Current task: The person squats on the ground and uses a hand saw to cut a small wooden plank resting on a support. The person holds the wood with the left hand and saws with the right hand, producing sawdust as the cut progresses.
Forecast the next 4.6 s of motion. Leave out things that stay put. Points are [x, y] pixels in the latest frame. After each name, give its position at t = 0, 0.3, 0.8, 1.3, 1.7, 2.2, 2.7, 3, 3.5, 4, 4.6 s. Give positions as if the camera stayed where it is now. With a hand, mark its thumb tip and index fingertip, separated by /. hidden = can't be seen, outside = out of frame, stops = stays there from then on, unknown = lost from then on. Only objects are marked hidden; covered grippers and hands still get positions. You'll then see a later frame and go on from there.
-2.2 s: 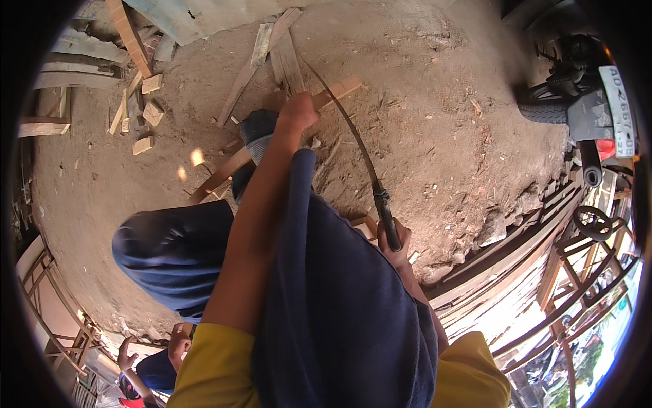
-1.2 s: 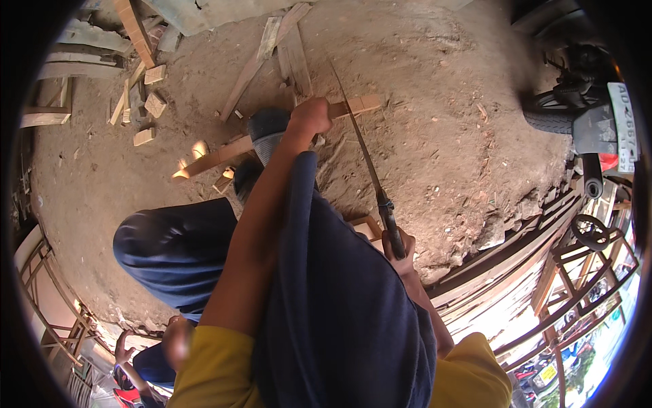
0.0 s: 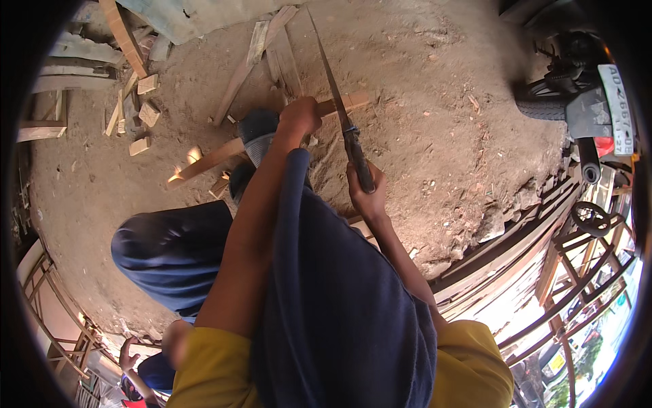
hand saw with dark handle: [341, 110] [364, 174] [362, 173] [368, 174] [354, 149] [352, 131] [341, 117] [368, 173] [365, 169] [365, 163] [337, 108]
right hand: [353, 177]/[357, 186] [377, 234]/[377, 238] [376, 232]/[376, 236] [382, 231]/[383, 237] [365, 201]/[370, 209] [371, 192]/[372, 199] [357, 176]/[359, 182] [378, 218]/[382, 224] [380, 216]/[384, 225] [382, 213]/[385, 221] [359, 173]/[364, 183]

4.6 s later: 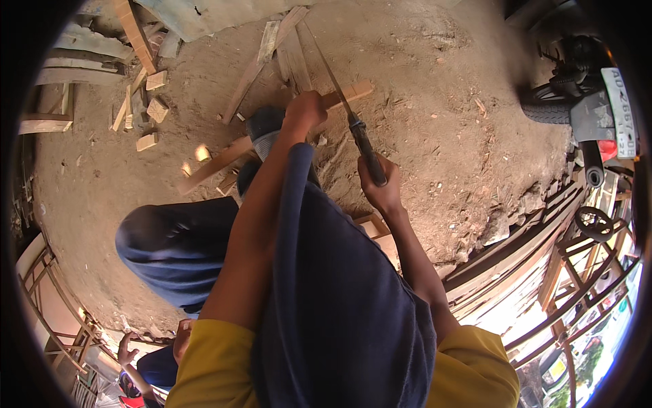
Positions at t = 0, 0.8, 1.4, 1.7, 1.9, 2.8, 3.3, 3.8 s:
hand saw with dark handle: [347, 108] [376, 178] [362, 142] [377, 180] [363, 149] [374, 176] [351, 120] [352, 125]
narrow reddish-brown wooden plank: [239, 148] [239, 146] [240, 145] [242, 146] [239, 145] [239, 143] [301, 114] [305, 115]
left hand: [319, 114]/[315, 109] [319, 118]/[315, 111] [321, 116]/[317, 109] [321, 119]/[318, 110] [319, 118]/[316, 111] [320, 117]/[316, 109] [226, 98]/[220, 96] [175, 160]/[193, 157]
right hand: [368, 172]/[373, 181] [389, 227]/[391, 234] [378, 199]/[380, 206] [384, 216]/[386, 222] [374, 196]/[378, 204] [390, 234]/[390, 237] [361, 173]/[364, 183] [361, 178]/[366, 189]

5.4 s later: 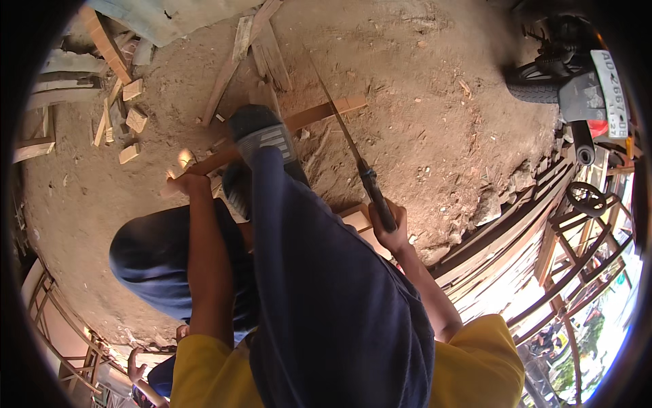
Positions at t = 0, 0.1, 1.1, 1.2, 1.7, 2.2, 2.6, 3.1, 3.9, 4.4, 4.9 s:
hand saw with dark handle: [354, 148] [344, 125] [337, 102] [347, 129] [350, 139] [347, 127] [339, 118] [344, 123] [345, 119] [344, 109] [339, 99]
right hand: [369, 201]/[371, 207] [363, 183]/[366, 190] [352, 157]/[356, 167] [358, 178]/[362, 186] [359, 185]/[363, 192] [365, 188]/[366, 192] [351, 165]/[354, 174] [354, 170]/[359, 179] [360, 178]/[363, 185] [359, 170]/[362, 177] [354, 159]/[357, 167]

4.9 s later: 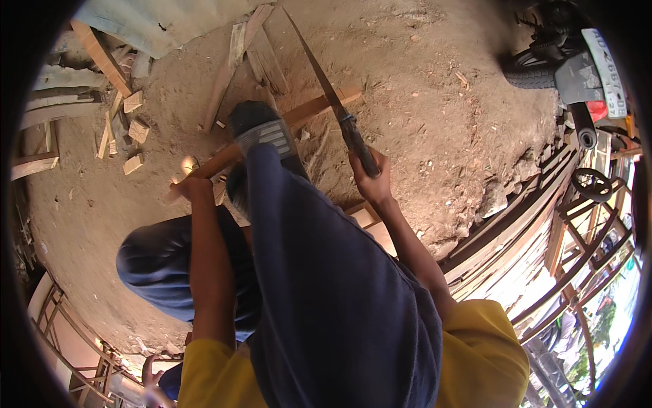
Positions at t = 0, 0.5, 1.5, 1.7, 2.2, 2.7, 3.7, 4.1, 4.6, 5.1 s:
hand saw with dark handle: [334, 101] [336, 104] [337, 110] [351, 137] [349, 130] [341, 118] [342, 122] [327, 108] [354, 142] [350, 143]
narrow reddish-brown wooden plank: [292, 118] [293, 115] [290, 109] [295, 109] [294, 109] [292, 105] [285, 107] [285, 107] [285, 107] [290, 111]
left hand: [171, 181]/[190, 180] [173, 179]/[187, 179] [193, 160]/[177, 161] [176, 152]/[179, 163] [183, 158]/[183, 168] [171, 145]/[181, 145] outside outside [77, 260]/[130, 294] [231, 138]/[227, 128]
right hand: [353, 159]/[357, 167] [352, 158]/[353, 163] [357, 160]/[360, 172] [369, 187]/[370, 194] [367, 182]/[370, 189] [348, 159]/[353, 163] [359, 175]/[365, 184] [346, 163]/[354, 172] [372, 197]/[376, 203] [366, 199]/[368, 203]

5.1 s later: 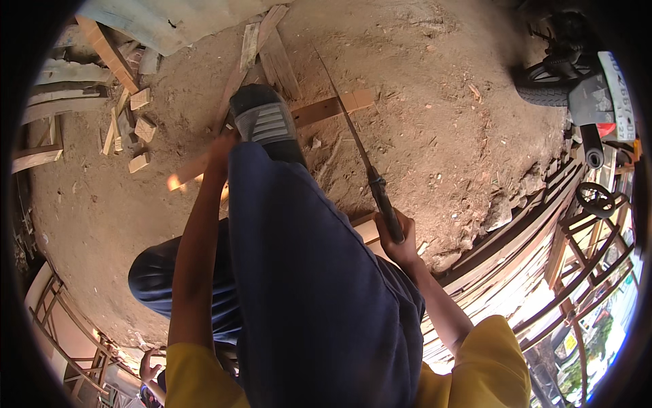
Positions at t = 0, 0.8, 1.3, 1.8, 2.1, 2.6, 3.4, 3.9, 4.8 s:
hand saw with dark handle: [365, 157] [352, 114] [346, 109] [351, 117] [353, 122] [350, 116] [367, 157] stops
right hand: [378, 215]/[379, 219] [370, 162]/[373, 172] [363, 164]/[366, 174] [367, 169]/[369, 180] [368, 175]/[370, 186] [364, 170]/[366, 178] [383, 219]/[384, 225] [379, 210]/[381, 215] [381, 212]/[382, 216]

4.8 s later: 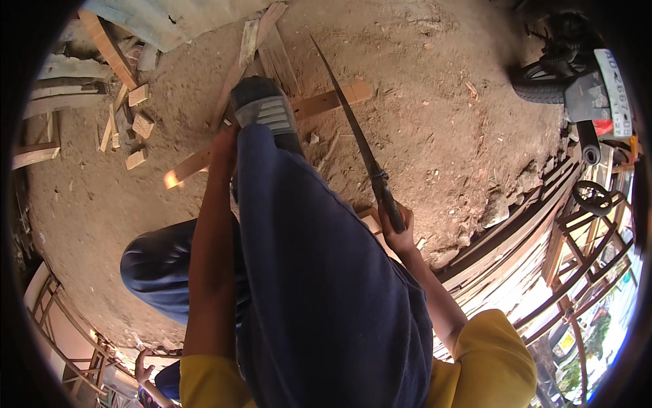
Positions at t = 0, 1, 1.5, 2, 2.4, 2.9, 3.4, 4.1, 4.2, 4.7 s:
hand saw with dark handle: [365, 148] [363, 151] [365, 153] [373, 163] [353, 117] [352, 112] [354, 109] [376, 163] [359, 118] [358, 124]
right hand: [381, 205]/[381, 210] [379, 213]/[379, 216] [381, 217]/[379, 219] [387, 218]/[387, 222] [372, 173]/[373, 183] [366, 167]/[369, 175] [369, 159]/[371, 168] [396, 224]/[397, 229] [377, 177]/[379, 185] [378, 179]/[380, 185]

